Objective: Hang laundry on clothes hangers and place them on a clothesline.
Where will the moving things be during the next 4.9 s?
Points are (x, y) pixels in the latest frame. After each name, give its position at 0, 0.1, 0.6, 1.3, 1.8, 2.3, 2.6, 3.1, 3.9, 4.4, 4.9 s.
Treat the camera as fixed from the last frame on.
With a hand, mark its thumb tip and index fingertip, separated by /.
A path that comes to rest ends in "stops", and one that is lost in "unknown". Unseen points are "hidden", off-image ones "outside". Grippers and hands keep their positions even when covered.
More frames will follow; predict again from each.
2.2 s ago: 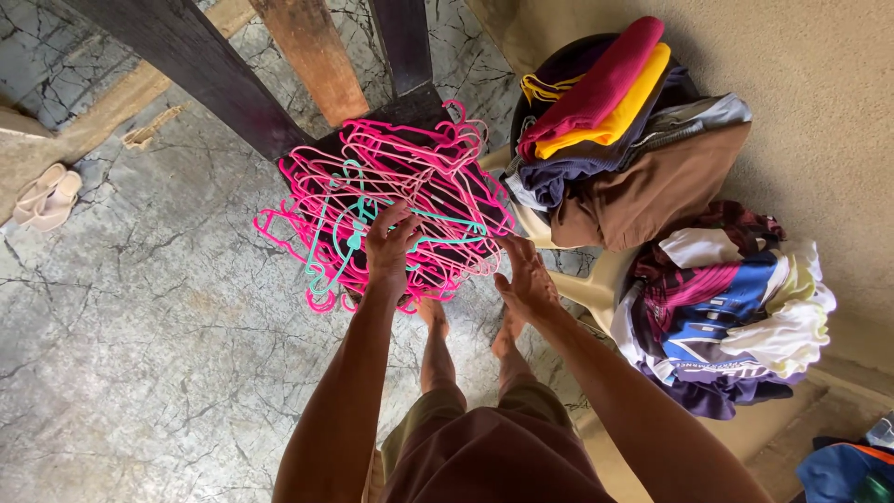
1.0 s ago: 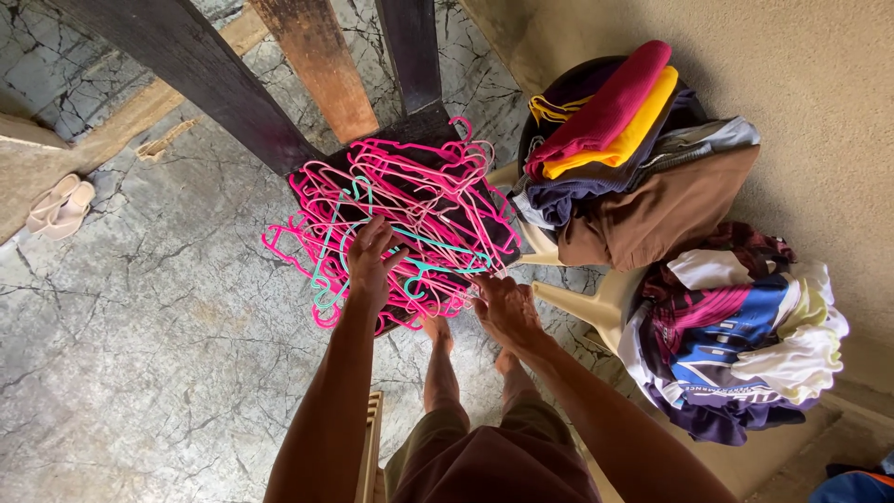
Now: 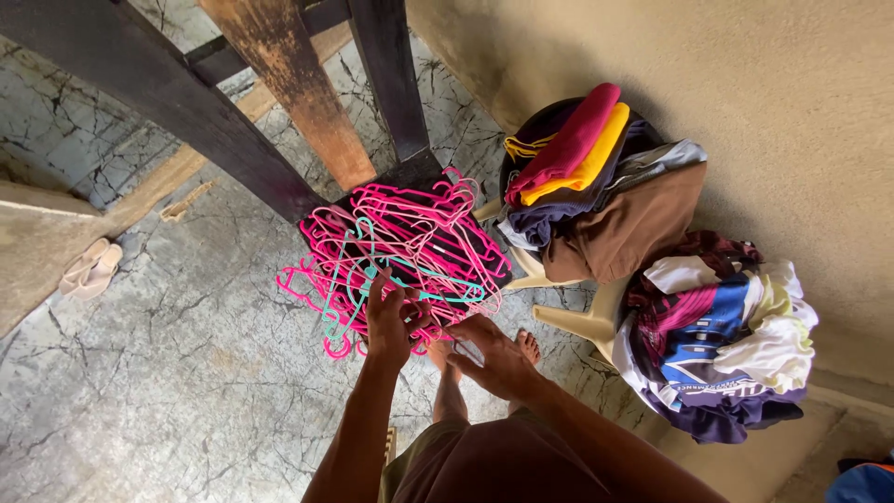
light pink plastic hanger: (402, 291) (407, 283) (459, 266) (556, 353) (590, 288) (517, 222) (510, 194) (531, 156) (540, 157) (539, 154) (497, 210)
maroon shorts: (566, 142) (566, 142) (566, 142) (566, 142) (566, 142) (589, 125) (577, 134) (604, 138) (631, 118) (660, 137) (577, 210)
left hand: (398, 290)/(390, 271) (405, 288)/(400, 267) (457, 335)/(471, 324) (510, 377)/(523, 323) (538, 314)/(530, 287) (534, 211)/(516, 205) (500, 197)/(491, 217) (523, 179)/(522, 194) (538, 179)/(534, 186) (537, 171)/(534, 178) (520, 227)/(518, 239)
right hand: (452, 361)/(450, 331) (468, 346)/(465, 321) (498, 242)/(455, 262) (518, 340)/(512, 327) (541, 304)/(549, 285) (574, 164)/(573, 144) (554, 175)/(555, 141) (611, 151)/(611, 148) (691, 120)/(693, 105) (753, 106)/(747, 97) (704, 148)/(691, 135)

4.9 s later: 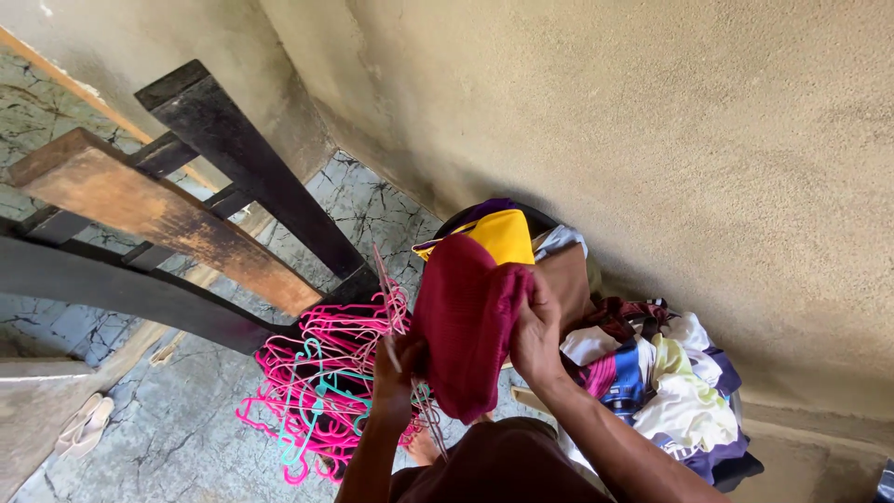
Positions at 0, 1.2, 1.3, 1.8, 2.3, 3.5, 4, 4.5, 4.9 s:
light pink plastic hanger: (400, 335) (265, 445) (259, 445) (293, 460) (255, 442) (349, 477) (473, 403) (413, 437) (410, 428)
maroon shorts: (465, 324) (401, 418) (395, 405) (388, 448) (374, 468) (505, 472) (529, 496) (487, 488) (491, 479)
left hand: (421, 347)/(423, 357) (287, 423)/(296, 414) (316, 439)/(303, 421) (328, 474)/(322, 450) (307, 491)/(285, 455) (369, 482)/(367, 481) (473, 469)/(478, 438) (433, 467)/(421, 469) (439, 456)/(423, 457)
right hand: (515, 285)/(507, 273) (424, 390)/(404, 402) (443, 380)/(417, 391) (423, 466)/(410, 453) (437, 482)/(438, 435) (588, 466)/(586, 434) outside/(539, 487) (566, 497)/(560, 448) (557, 482)/(554, 458)

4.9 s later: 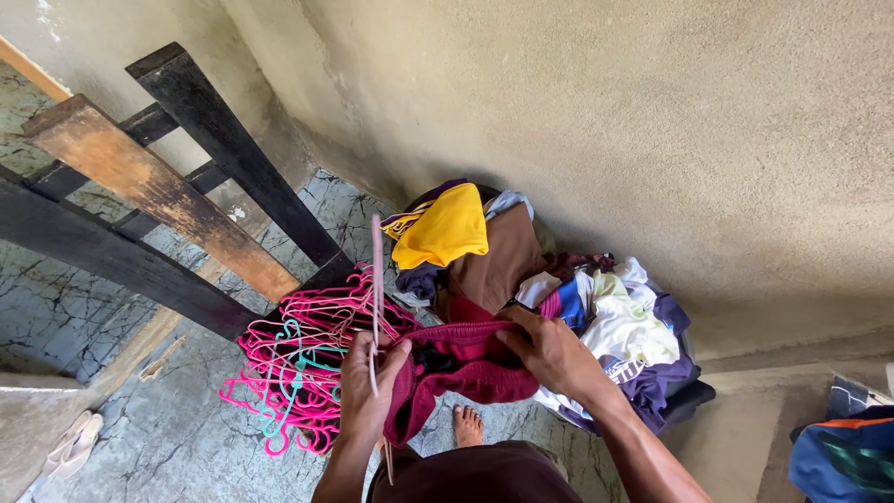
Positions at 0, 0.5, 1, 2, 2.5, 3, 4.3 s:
light pink plastic hanger: (379, 324) (436, 307) (385, 320) (368, 286) (369, 323) (382, 374) (425, 325)
maroon shorts: (454, 366) (488, 364) (496, 318) (471, 331) (467, 354) (506, 345) (467, 360)
left hand: (406, 346)/(392, 350) (459, 363)/(438, 343) (404, 349)/(386, 336) (365, 324)/(366, 312) (376, 363)/(365, 359) (361, 387)/(364, 402) (410, 342)/(396, 325)
right hand: (499, 334)/(500, 326) (474, 327)/(472, 328) (577, 271)/(573, 244) (566, 323)/(566, 304) (535, 333)/(537, 327) (521, 304)/(532, 302) (484, 330)/(477, 310)

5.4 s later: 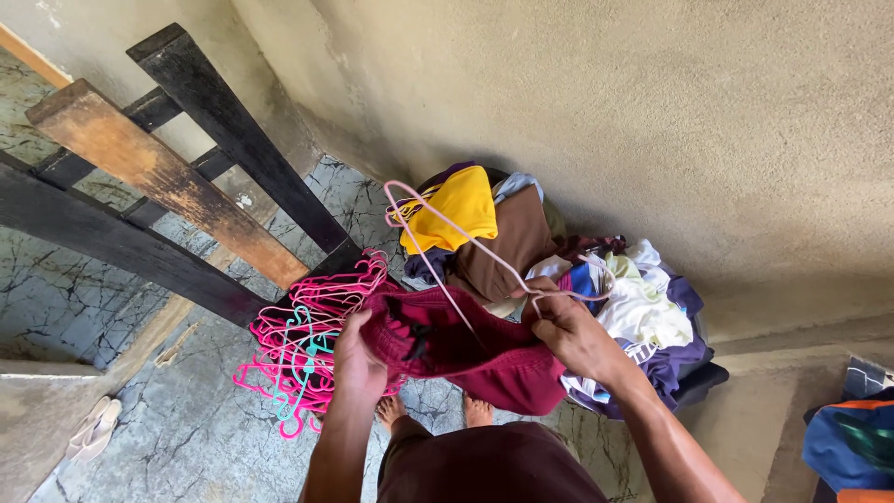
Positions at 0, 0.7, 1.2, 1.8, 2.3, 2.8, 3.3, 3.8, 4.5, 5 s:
light pink plastic hanger: (496, 282) (485, 282) (466, 292) (461, 315) (488, 291) (477, 312) (461, 295) (461, 305) (460, 297) (462, 289)
maroon shorts: (468, 347) (460, 343) (458, 342) (448, 335) (475, 324) (484, 347) (468, 338) (451, 334) (491, 315) (444, 337)
left hand: (367, 311)/(380, 303) (381, 302)/(375, 286) (344, 282)/(347, 275) (334, 266)/(324, 251) (421, 343)/(417, 315) (404, 321)/(392, 297) (367, 314)/(364, 297) (360, 284)/(353, 273) (373, 311)/(362, 316) (358, 295)/(347, 314)
right hand: (537, 324)/(517, 301) (530, 304)/(511, 287) (541, 288)/(520, 283) (525, 333)/(515, 322) (526, 299)/(525, 299) (531, 311)/(522, 298) (579, 276)/(571, 258) (534, 319)/(532, 299) (615, 234)/(605, 231) (530, 316)/(539, 287)

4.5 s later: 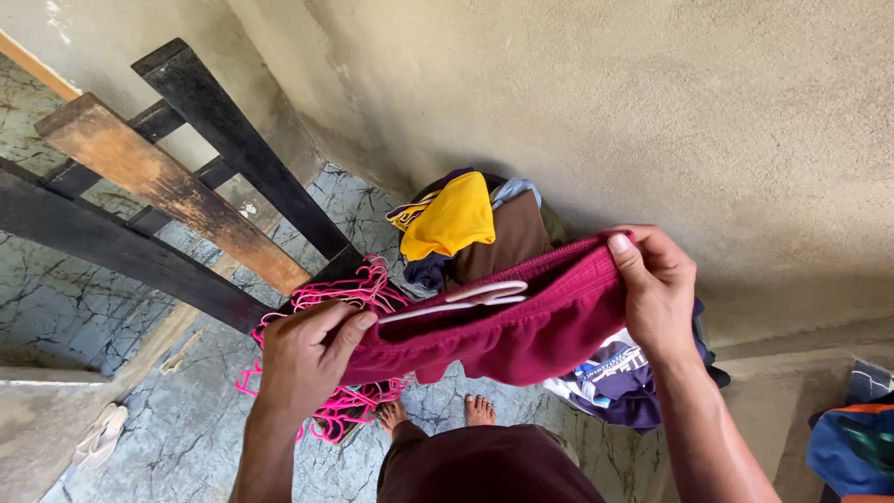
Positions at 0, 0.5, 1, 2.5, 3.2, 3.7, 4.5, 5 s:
light pink plastic hanger: (458, 303) (460, 295) (447, 335) (453, 321) (426, 311) (435, 318) (434, 325) (441, 330)
maroon shorts: (489, 321) (442, 343) (433, 341) (454, 358) (465, 357) (466, 374) stops
left hand: (372, 317)/(361, 322) (357, 301)/(346, 320) (373, 263)/(355, 263) (415, 334)/(409, 332) (452, 334)/(432, 321) (451, 333)/(435, 339) (450, 341)/(431, 347) (457, 354)/(431, 351)
right hand: (611, 241)/(602, 237) (527, 322)/(536, 293) (505, 343)/(503, 337) (512, 356)/(523, 309) (501, 345)/(509, 331) (515, 349)/(504, 319) (498, 384)/(495, 311) (475, 372)/(475, 350)

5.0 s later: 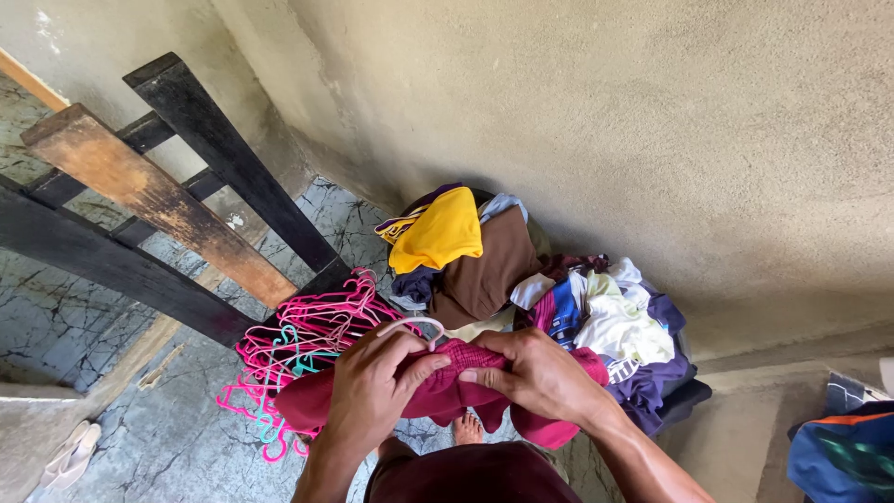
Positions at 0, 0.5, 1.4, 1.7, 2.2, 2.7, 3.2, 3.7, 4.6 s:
light pink plastic hanger: (430, 337) (446, 329) (439, 364) (440, 364) (415, 286) (424, 251) (448, 224) (509, 216) (460, 294)
maroon shorts: (450, 384) (449, 381) (456, 365) (470, 354) (443, 349) (441, 316) (433, 304) (445, 300) (467, 345)
left hand: (446, 360)/(420, 358) (428, 347)/(388, 342) (426, 369)/(412, 362) (424, 365)/(410, 358) (392, 309)/(387, 315) (399, 270)/(387, 282) (399, 252)/(386, 238) (267, 303)/(280, 305) (452, 330)/(431, 305)
right hand: (464, 378)/(464, 356) (470, 365)/(464, 339) (534, 330)/(529, 335) (547, 279)/(543, 283) (549, 312)/(542, 296) (548, 251)/(544, 257) (496, 273)/(494, 257) (541, 262)/(547, 259) (515, 324)/(513, 308)

